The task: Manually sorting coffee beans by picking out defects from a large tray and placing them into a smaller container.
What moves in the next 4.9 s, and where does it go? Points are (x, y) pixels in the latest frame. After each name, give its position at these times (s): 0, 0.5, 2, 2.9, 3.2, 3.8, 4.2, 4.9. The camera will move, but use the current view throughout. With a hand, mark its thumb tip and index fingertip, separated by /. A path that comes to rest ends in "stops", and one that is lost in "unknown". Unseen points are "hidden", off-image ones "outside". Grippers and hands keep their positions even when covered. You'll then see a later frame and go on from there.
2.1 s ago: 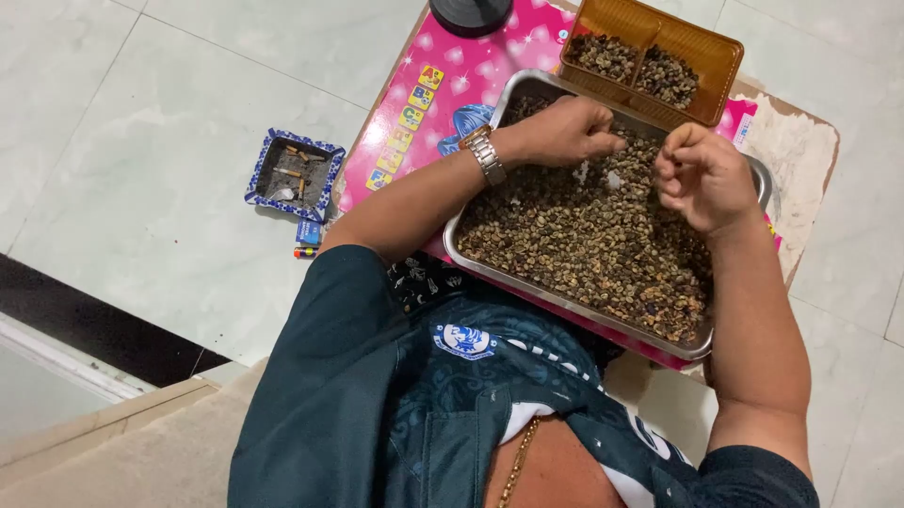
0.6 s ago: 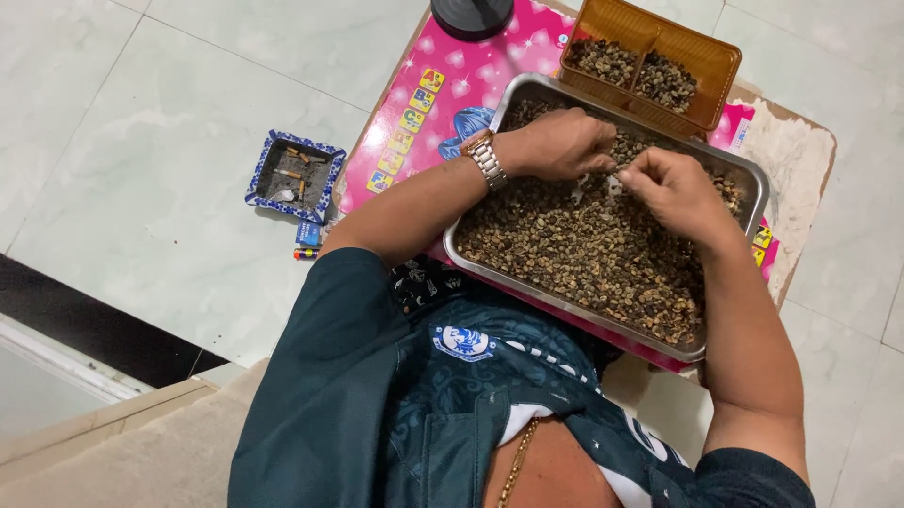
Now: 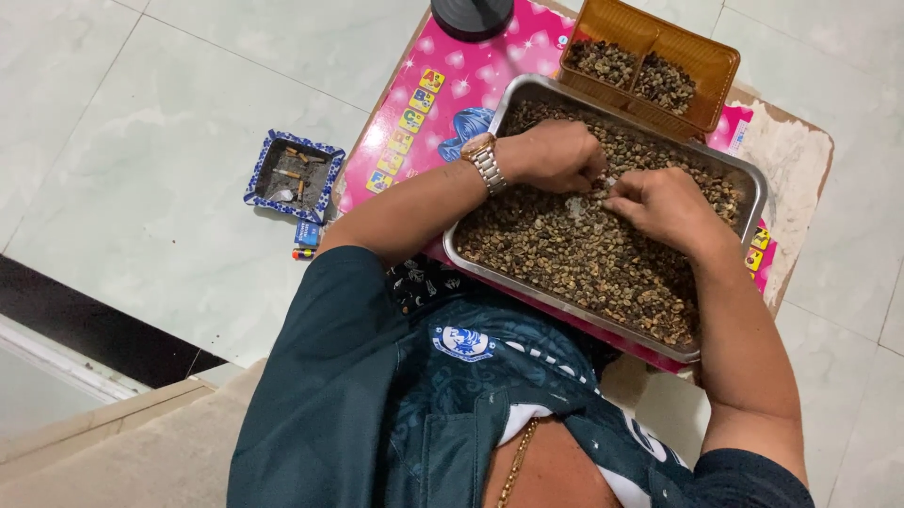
left hand: (585, 187)/(577, 184) (599, 164)/(585, 171) (606, 156)/(594, 156) (606, 190)/(606, 181) (585, 200)/(587, 198) (612, 152)/(616, 152) (590, 185)/(591, 175) (616, 158)/(615, 150)
right hand: (613, 204)/(616, 204) (618, 193)/(627, 190) (622, 189)/(631, 158) (630, 186)/(628, 181) (639, 182)/(633, 173) (624, 212)/(627, 202) (639, 183)/(640, 180) (633, 189)/(639, 165)

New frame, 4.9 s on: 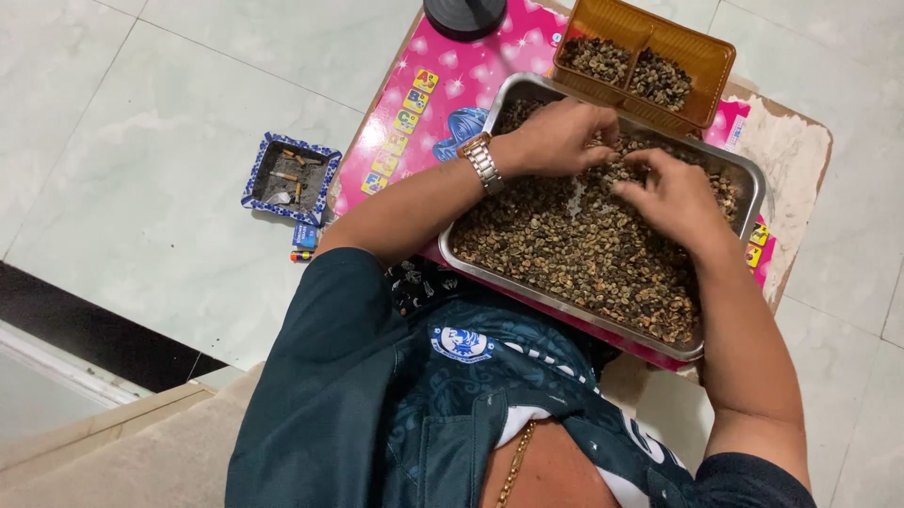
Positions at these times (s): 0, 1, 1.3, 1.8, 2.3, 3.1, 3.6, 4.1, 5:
left hand: (610, 155)/(608, 147) (606, 149)/(598, 155) (583, 186)/(587, 181) (611, 132)/(605, 143) (587, 196)/(594, 185) (583, 188)/(570, 183) (614, 180)/(587, 177) (734, 53)/(692, 55) (545, 174)/(542, 149)
right hand: (626, 186)/(632, 162) (624, 187)/(623, 169) (621, 206)/(619, 201) (670, 162)/(662, 166) (612, 212)/(615, 193) (635, 171)/(650, 203) (612, 216)/(618, 207) (604, 214)/(613, 207) (663, 94)/(660, 88)

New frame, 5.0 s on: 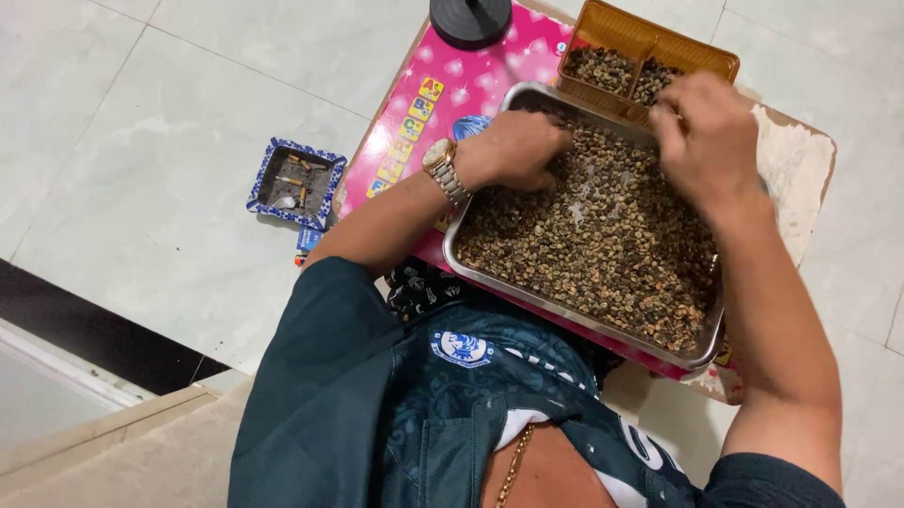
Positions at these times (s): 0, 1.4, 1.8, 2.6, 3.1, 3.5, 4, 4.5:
left hand: (548, 182)/(545, 158) (621, 147)/(607, 153) (608, 146)/(612, 157) (605, 168)/(596, 170) (614, 132)/(598, 147) (606, 173)/(602, 174) (594, 179)/(589, 180) (600, 161)/(584, 169)
right hand: (664, 104)/(661, 98) (636, 158)/(624, 157) (603, 195)/(625, 164) (624, 172)/(623, 167) (646, 161)/(637, 138) (659, 158)/(642, 141) (617, 195)/(621, 190) (619, 188)/(617, 180)

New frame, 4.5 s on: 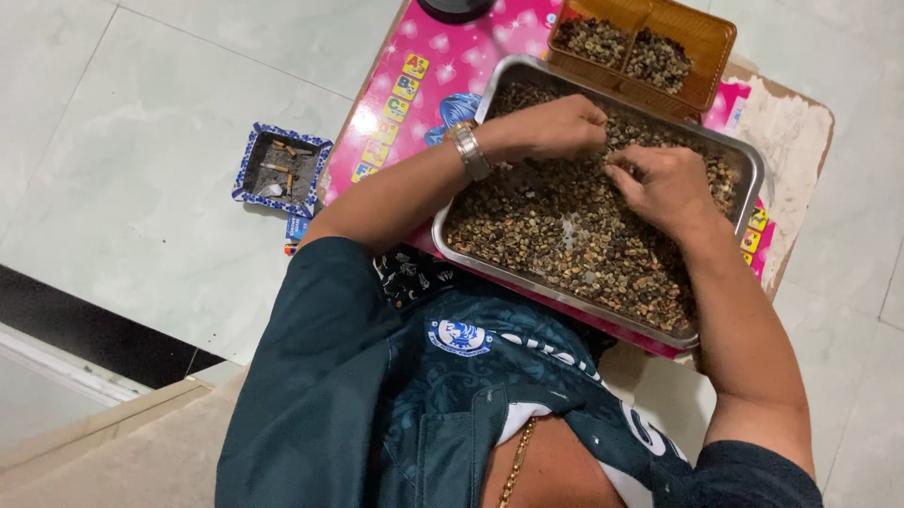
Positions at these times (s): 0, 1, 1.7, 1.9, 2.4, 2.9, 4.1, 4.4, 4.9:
left hand: (599, 142)/(582, 151) (582, 98)/(576, 104) (565, 159)/(558, 149) (555, 170)/(559, 150) (595, 139)/(588, 132) (580, 121)/(583, 126) (574, 161)/(568, 159) (597, 113)/(574, 122) (579, 167)/(577, 169)
right hand: (618, 170)/(616, 162) (674, 70)/(668, 70) (637, 132)/(645, 73) (636, 126)/(642, 72) (630, 119)/(651, 78) (608, 149)/(612, 146) (621, 145)/(622, 141) (637, 149)/(630, 140) (603, 167)/(608, 162)

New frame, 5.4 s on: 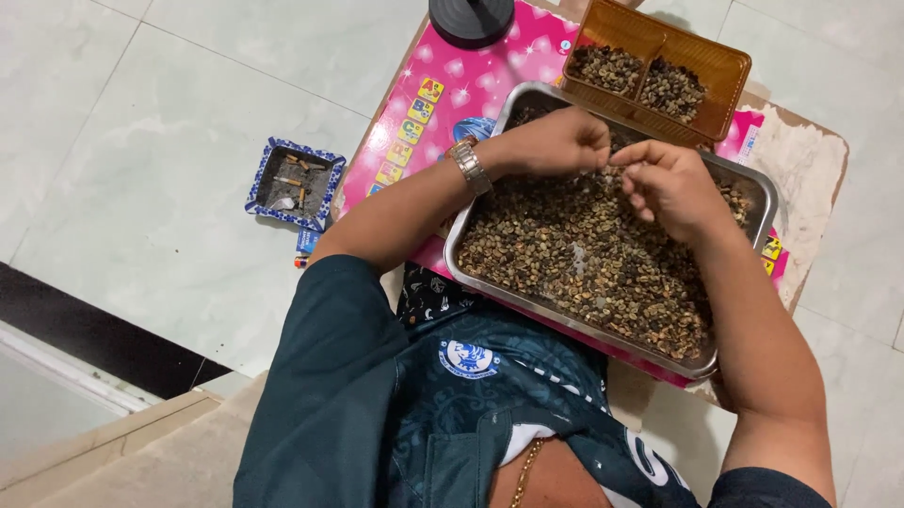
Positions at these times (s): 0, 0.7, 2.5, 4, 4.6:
left hand: (603, 164)/(588, 169) (592, 200)/(598, 181) (661, 99)/(630, 121) (571, 302)/(591, 280) (615, 188)/(625, 172)
right hand: (632, 169)/(619, 159) (638, 166)/(635, 173) (675, 157)/(674, 157) (636, 304)/(628, 292) unknown

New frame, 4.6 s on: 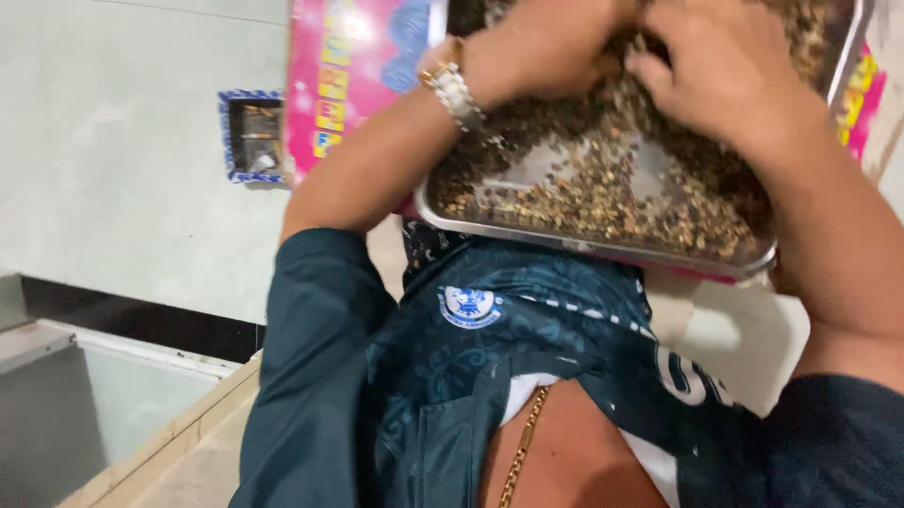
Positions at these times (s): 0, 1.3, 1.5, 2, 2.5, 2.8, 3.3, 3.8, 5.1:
left hand: (605, 63)/(616, 35) (603, 72)/(613, 70) (594, 68)/(597, 79) (641, 19)/(615, 39) (633, 42)/(606, 55) (591, 44)/(606, 54) (597, 57)/(593, 71) (593, 74)/(591, 81) (623, 116)/(609, 120)

